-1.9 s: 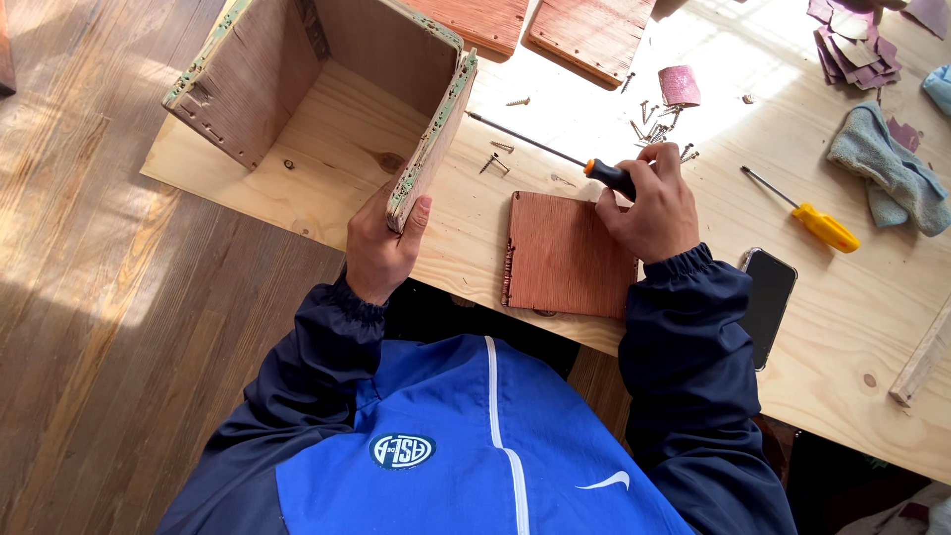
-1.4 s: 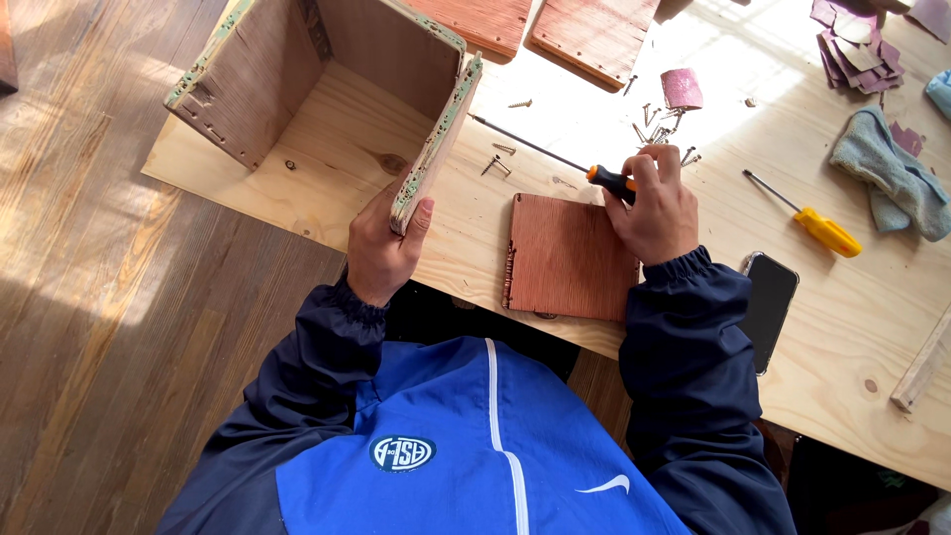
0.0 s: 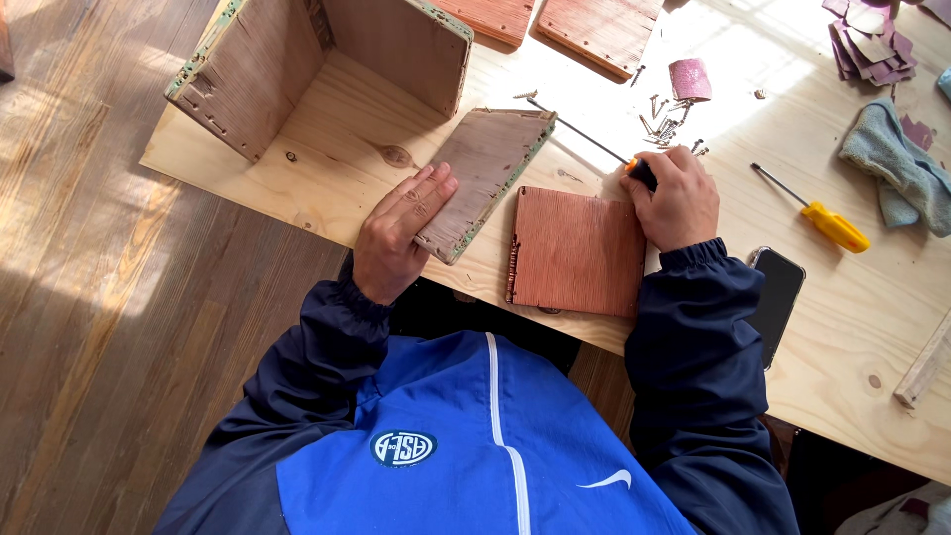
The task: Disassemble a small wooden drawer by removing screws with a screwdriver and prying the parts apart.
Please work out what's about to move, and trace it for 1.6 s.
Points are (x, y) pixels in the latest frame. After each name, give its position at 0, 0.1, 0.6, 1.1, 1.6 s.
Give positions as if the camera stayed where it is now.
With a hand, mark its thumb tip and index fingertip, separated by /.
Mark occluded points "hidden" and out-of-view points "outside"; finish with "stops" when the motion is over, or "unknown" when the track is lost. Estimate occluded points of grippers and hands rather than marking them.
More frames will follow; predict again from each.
pale plywood side panel with green edge: (483, 178) (486, 182) (505, 234) stops
left hand: (442, 215)/(459, 180) (444, 217)/(461, 184) (458, 261)/(480, 239) stops
right hand: (627, 180)/(637, 161) (619, 181)/(635, 158) (541, 192)/(543, 166) (544, 193)/(554, 186) (648, 212)/(680, 190)

